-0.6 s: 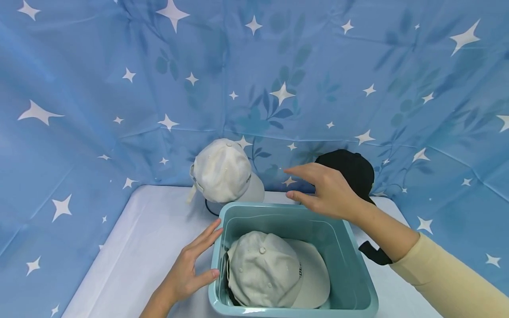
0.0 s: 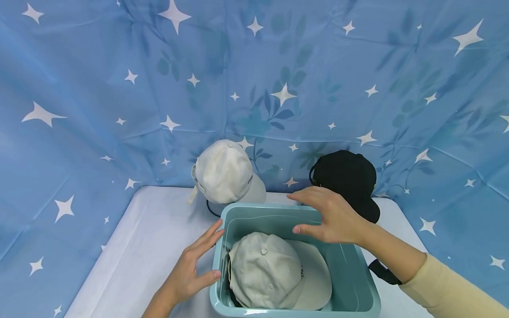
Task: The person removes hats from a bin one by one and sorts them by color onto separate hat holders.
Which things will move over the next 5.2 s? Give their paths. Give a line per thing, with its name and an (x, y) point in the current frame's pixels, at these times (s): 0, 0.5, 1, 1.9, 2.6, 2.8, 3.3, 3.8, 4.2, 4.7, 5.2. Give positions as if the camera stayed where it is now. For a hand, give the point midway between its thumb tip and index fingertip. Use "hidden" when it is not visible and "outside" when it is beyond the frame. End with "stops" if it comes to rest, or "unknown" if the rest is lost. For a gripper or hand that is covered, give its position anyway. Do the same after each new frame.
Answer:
white baseball cap: (275, 273) (275, 273) (275, 273) (275, 273) (274, 272) (274, 272) (274, 271) (275, 271) (275, 269) (277, 267) (281, 262)
right hand: (295, 215) (297, 233) (291, 244) (283, 258) (282, 260) (283, 260) (286, 258) (288, 256) (290, 252) (295, 247) (301, 241)

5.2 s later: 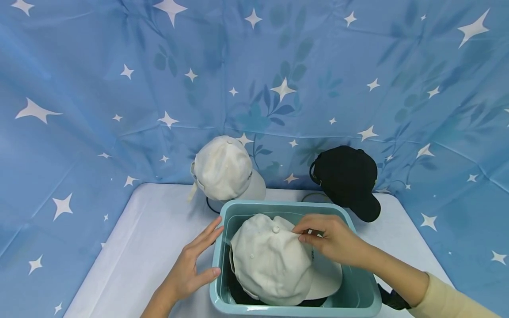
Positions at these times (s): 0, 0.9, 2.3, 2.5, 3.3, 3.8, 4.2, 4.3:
white baseball cap: (281, 260) (286, 254) (287, 209) (285, 205) (278, 173) (262, 155) (250, 151) (248, 151)
right hand: (301, 238) (310, 227) (316, 185) (314, 179) (306, 150) (292, 130) (275, 126) (273, 126)

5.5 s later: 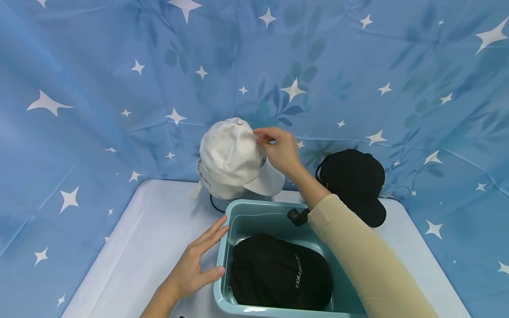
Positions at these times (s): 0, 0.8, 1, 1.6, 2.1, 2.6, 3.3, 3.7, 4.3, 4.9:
white baseball cap: (238, 155) (233, 164) stops
right hand: (259, 136) (253, 148) (253, 150) (258, 151) (268, 144) (276, 146) (288, 162) (290, 179) (297, 203) (302, 224)

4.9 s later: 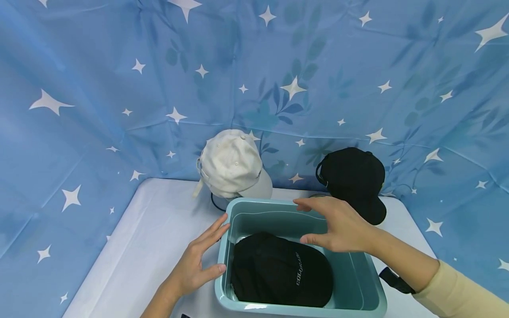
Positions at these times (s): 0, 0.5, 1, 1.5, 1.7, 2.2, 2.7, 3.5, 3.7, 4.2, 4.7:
right hand: (302, 222) (299, 232) (294, 240) (288, 248) (286, 250) (282, 258) (283, 262) (288, 260) (289, 259) (290, 256) (293, 254)

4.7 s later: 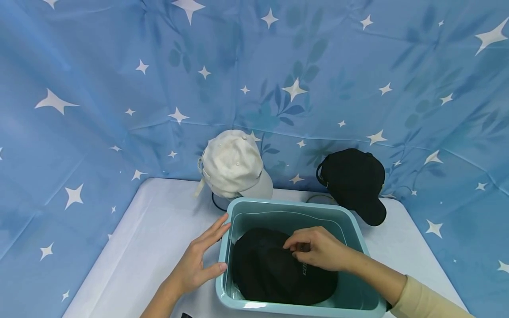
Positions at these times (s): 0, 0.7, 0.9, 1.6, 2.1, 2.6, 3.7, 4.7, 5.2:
black baseball cap: (282, 267) (284, 264) (285, 263) (290, 258) (294, 252) (298, 248) (312, 222) (343, 194) (364, 184)
right hand: (294, 253) (298, 247) (300, 245) (310, 237) (318, 232) (325, 228) (350, 206) (393, 179) (417, 166)

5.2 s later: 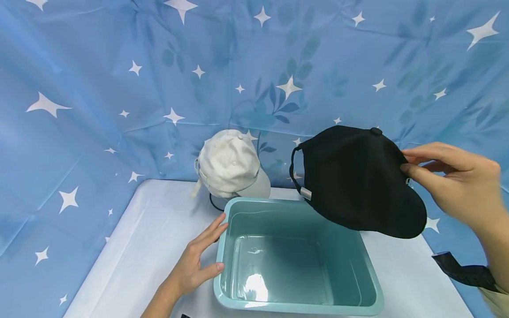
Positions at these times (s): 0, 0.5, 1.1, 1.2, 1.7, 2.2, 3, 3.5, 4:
black baseball cap: (360, 181) (377, 164) (381, 157) (380, 157) (374, 163) (368, 167) (361, 172) hidden hidden
right hand: (412, 162) (428, 143) (430, 140) (428, 140) (412, 144) (403, 151) (395, 157) unknown

